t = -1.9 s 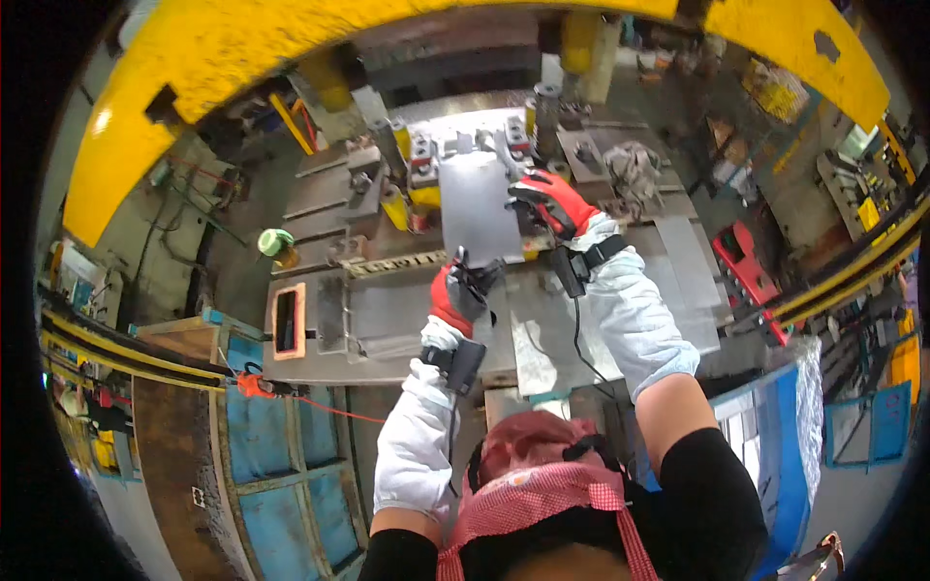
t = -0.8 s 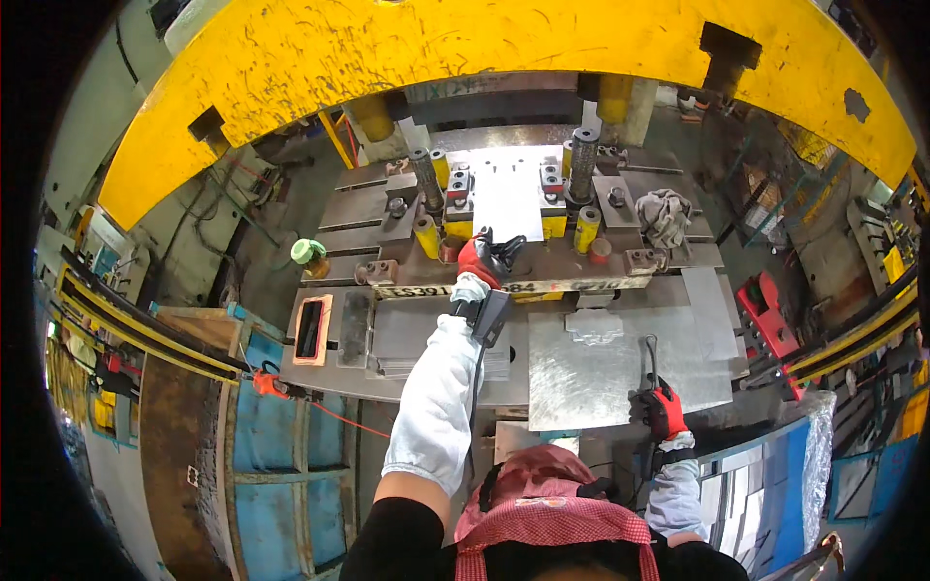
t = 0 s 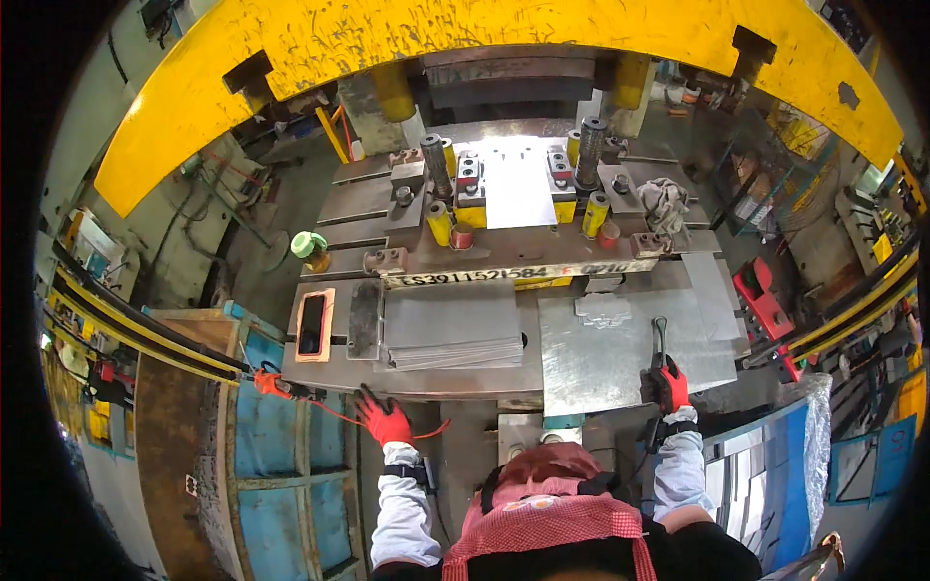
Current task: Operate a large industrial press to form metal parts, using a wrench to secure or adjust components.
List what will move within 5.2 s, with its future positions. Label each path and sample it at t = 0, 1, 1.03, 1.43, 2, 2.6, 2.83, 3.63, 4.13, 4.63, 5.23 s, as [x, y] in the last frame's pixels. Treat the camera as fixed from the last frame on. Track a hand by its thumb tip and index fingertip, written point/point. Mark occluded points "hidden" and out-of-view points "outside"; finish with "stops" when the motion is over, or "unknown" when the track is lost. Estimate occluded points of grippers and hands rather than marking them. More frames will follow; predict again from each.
long metal wrench-like tool: [661, 343] [660, 344] [661, 345] [659, 343] [659, 341] [565, 182] [551, 183] [634, 317] [558, 341] [531, 199] [672, 288]
rectangular steel sheet: [517, 186] [517, 186] [517, 186] [517, 186] [517, 186] [517, 186] [517, 186] [491, 322] [538, 312] [517, 195] [518, 196]
small stamped metal piece: hidden hidden hidden hidden hidden [521, 164] [526, 163] [604, 304] stops
left hand: [393, 402]/[364, 387] [403, 401]/[391, 382] [403, 401]/[391, 382] [404, 401]/[391, 382] [399, 400]/[390, 380] [451, 375]/[444, 364] [517, 260]/[530, 254] [449, 289]/[448, 272] [484, 248]/[498, 233] [495, 252]/[528, 253] [500, 250]/[530, 249]
right hand: [655, 368]/[656, 364] [653, 370]/[657, 364] [653, 371]/[657, 364] [654, 369]/[657, 363] [654, 370]/[654, 367] [582, 222]/[578, 220] [561, 193]/[550, 194] [645, 356]/[643, 336] [601, 386]/[585, 350] [554, 219]/[541, 220] [654, 321]/[669, 302]

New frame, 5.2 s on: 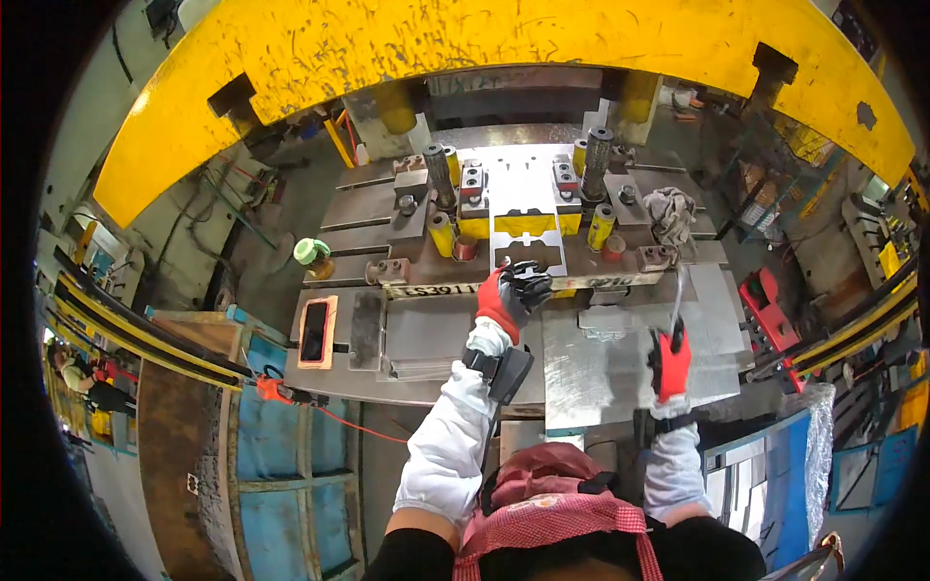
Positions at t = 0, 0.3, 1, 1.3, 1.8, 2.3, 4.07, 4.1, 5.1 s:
long metal wrench-like tool: [677, 302] [690, 358] [689, 357] [688, 355] [689, 355] [681, 351] [535, 304] [531, 300] [586, 297]
rectangular steel sheet: [432, 330] [432, 330] [432, 330] [432, 330] [432, 330] [432, 330] [432, 330] [432, 330] [530, 223]
left hand: [504, 262]/[534, 262] [505, 260]/[535, 261] [505, 258]/[533, 260] [501, 258]/[529, 261] [504, 260]/[529, 260] [500, 265]/[525, 268] [467, 410]/[481, 397] [472, 407]/[487, 393] [499, 250]/[506, 242]
right hand: [658, 335]/[674, 316] [674, 377]/[683, 370] [674, 374]/[678, 374] [671, 376]/[679, 371] [671, 377]/[685, 369] [661, 386]/[672, 370] [563, 325]/[562, 323] [563, 325]/[562, 322] [609, 342]/[595, 331]

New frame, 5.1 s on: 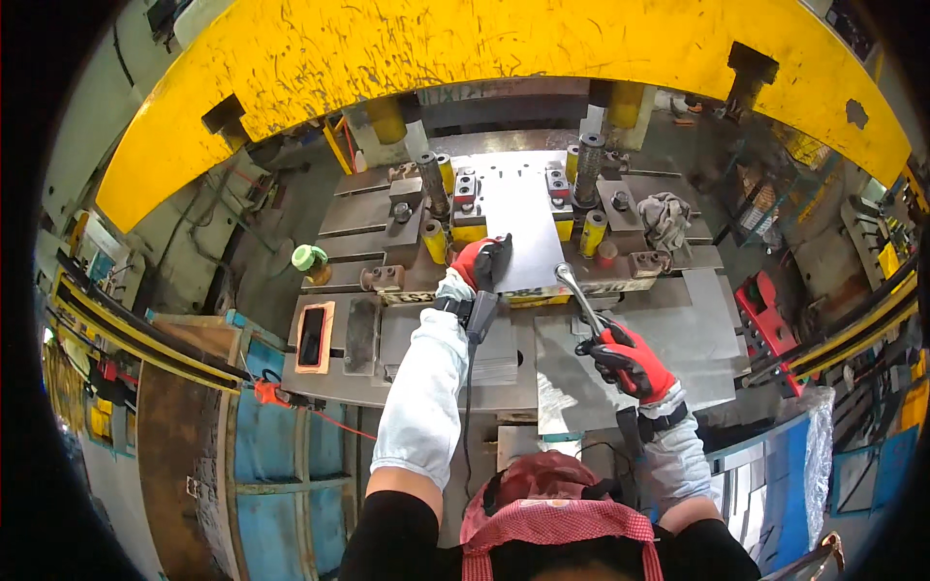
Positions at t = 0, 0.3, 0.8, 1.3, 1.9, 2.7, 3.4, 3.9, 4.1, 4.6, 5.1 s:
long metal wrench-like tool: [581, 302] [577, 297] [571, 296] [577, 295] [576, 297] [571, 296] [618, 251] [633, 342] [645, 352] [662, 356] [661, 354]
rectangular steel sheet: [522, 228] [518, 222] [502, 230] [520, 226] [517, 228] [515, 231] [531, 237] [524, 210] stops
small stamped metal piece: hidden hidden hidden hidden hidden hidden [580, 215] [602, 325] stops
left hand: [498, 254]/[505, 247] [498, 263]/[511, 263] [499, 271]/[503, 270] [515, 274]/[513, 270] [489, 255]/[500, 252] [500, 269]/[507, 267] [519, 282]/[517, 272] [494, 233]/[505, 239] [501, 226]/[501, 228] [444, 322]/[434, 300] [403, 412]/[391, 390]
right hand: [602, 347]/[589, 336] [601, 341]/[590, 329] [592, 342]/[589, 338] [601, 342]/[592, 340] [601, 343]/[584, 338] [590, 345]/[578, 332] [625, 306]/[623, 291] [637, 374]/[633, 361] [643, 383]/[640, 370] [650, 385]/[652, 383] [652, 379]/[653, 379]

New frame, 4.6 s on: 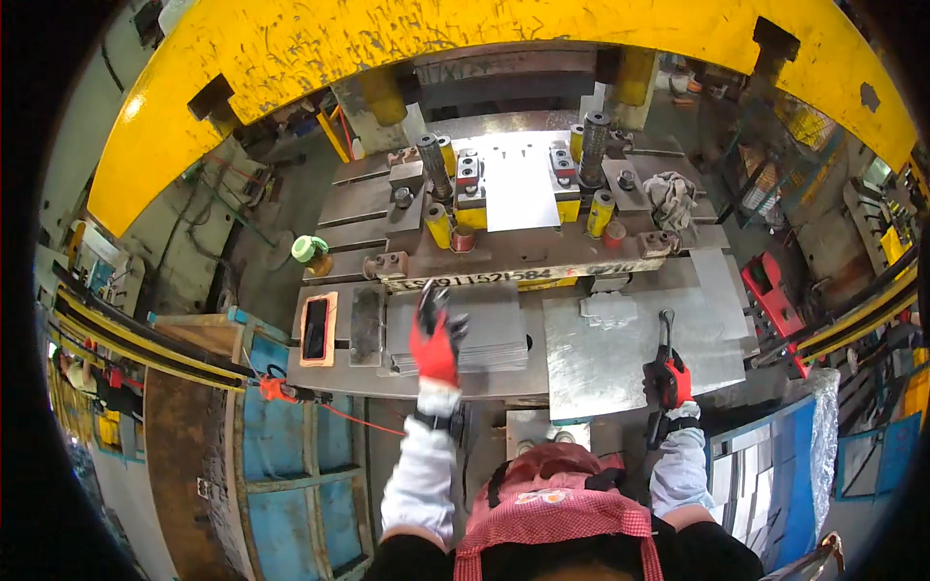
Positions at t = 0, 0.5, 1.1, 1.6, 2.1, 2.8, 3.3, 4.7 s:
long metal wrench-like tool: [667, 336] [666, 334] [666, 333] [665, 332] [663, 331] [568, 192] [646, 267] [540, 198]
rectangular steel sheet: [519, 189] [519, 189] [519, 189] [519, 189] [519, 189] [519, 189] [498, 197] [516, 198]
small stamped metal piece: hidden hidden hidden hidden hidden [513, 165] [613, 225] hidden
left hand: [443, 313]/[431, 291] [407, 407]/[393, 385] [404, 401]/[392, 382] [404, 400]/[391, 379] [402, 400]/[390, 378] [482, 320]/[486, 304] [491, 259]/[488, 247] [496, 252]/[524, 252]
right hand: [656, 366]/[659, 364] [659, 360]/[659, 359] [658, 362]/[658, 360] [658, 360]/[659, 354] [657, 360]/[658, 357] [591, 243]/[589, 235] [659, 313]/[652, 283] [562, 233]/[550, 229]

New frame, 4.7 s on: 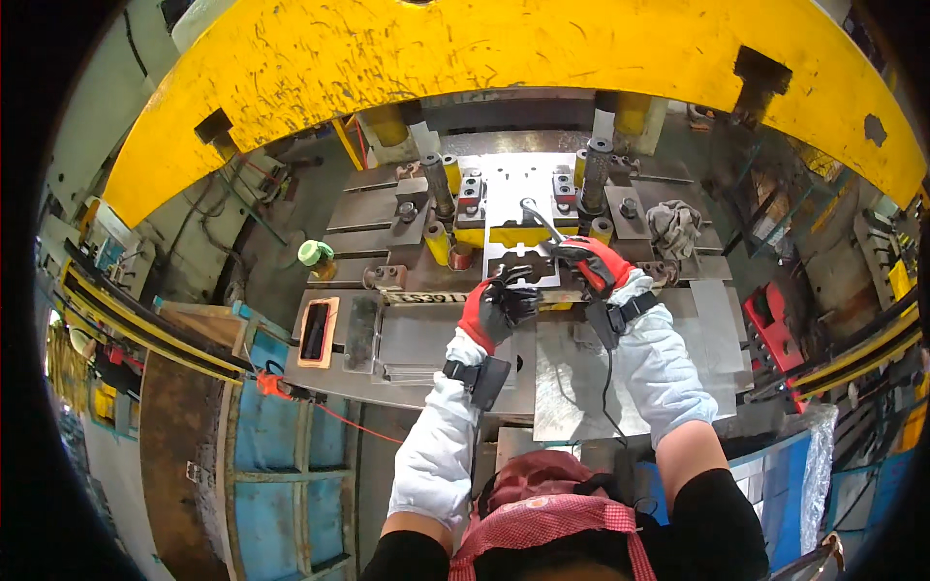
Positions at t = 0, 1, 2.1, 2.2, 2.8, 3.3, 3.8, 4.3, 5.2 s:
long metal wrench-like tool: [543, 222] [693, 369] [693, 368] [692, 368] [692, 366] [583, 245] [599, 340] [623, 348] [528, 319]
rectangular steel sheet: [520, 221] [522, 223] hidden hidden [523, 222] [522, 256] [415, 374] hidden hidden
rectangular steel sheet: [423, 336] [423, 336] [423, 336] [423, 336] [423, 336] [423, 336] [423, 336] [423, 336] [445, 342]
small stamped metal piece: hidden hidden hidden hidden hidden [525, 211] [568, 303] [601, 334] hidden
left hand: [497, 272]/[524, 274] [503, 267]/[530, 270] [501, 270]/[527, 272] [500, 270]/[527, 272] [503, 271]/[526, 276] [494, 312]/[513, 301] [409, 458]/[405, 436] [196, 444]/[189, 440] [460, 371]/[473, 357]
right hand: [562, 258]/[551, 254] [677, 384]/[676, 388] [673, 385]/[674, 385] [674, 385]/[674, 385] [674, 383]/[676, 384] [581, 293]/[583, 273] [614, 389]/[606, 365] [637, 377]/[633, 372] [562, 353]/[555, 333]

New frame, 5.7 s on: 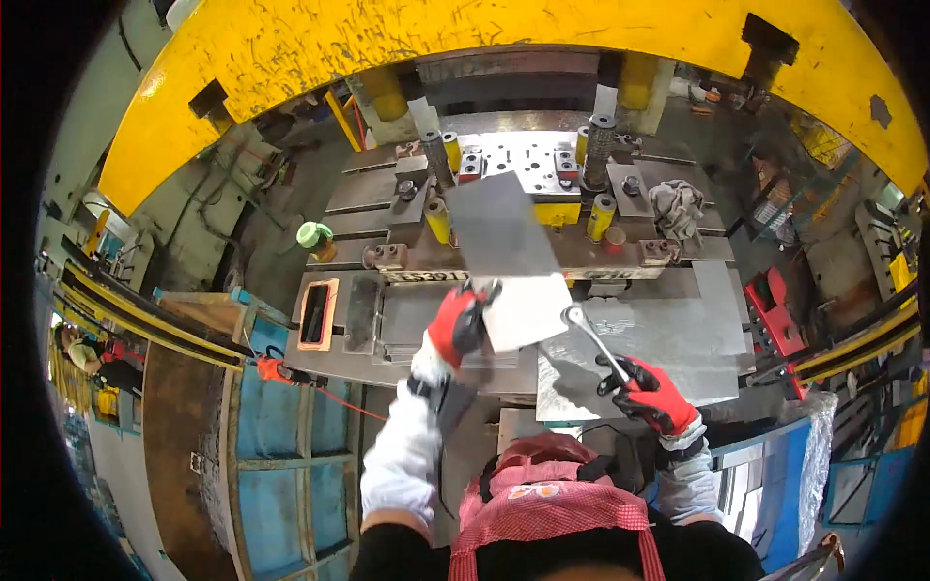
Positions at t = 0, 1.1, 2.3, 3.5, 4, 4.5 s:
long metal wrench-like tool: [599, 343] [574, 281] [571, 283] [583, 261] [572, 189] [633, 333]
rectangular steel sheet: [509, 261] [519, 206] [517, 208] [523, 203] [517, 216] [522, 205]
small stamped metal piece: hidden hidden hidden hidden [527, 149] [603, 312]
left hand: [493, 312]/[499, 293] [495, 243]/[512, 244] [514, 261]/[510, 258] [497, 247]/[512, 245] [484, 251]/[501, 247] [495, 238]/[509, 235]
right hand: [624, 397]/[612, 364] [601, 326]/[589, 314] [597, 327]/[589, 323] [599, 313]/[596, 306] [582, 225]/[575, 214] [640, 368]/[636, 348]

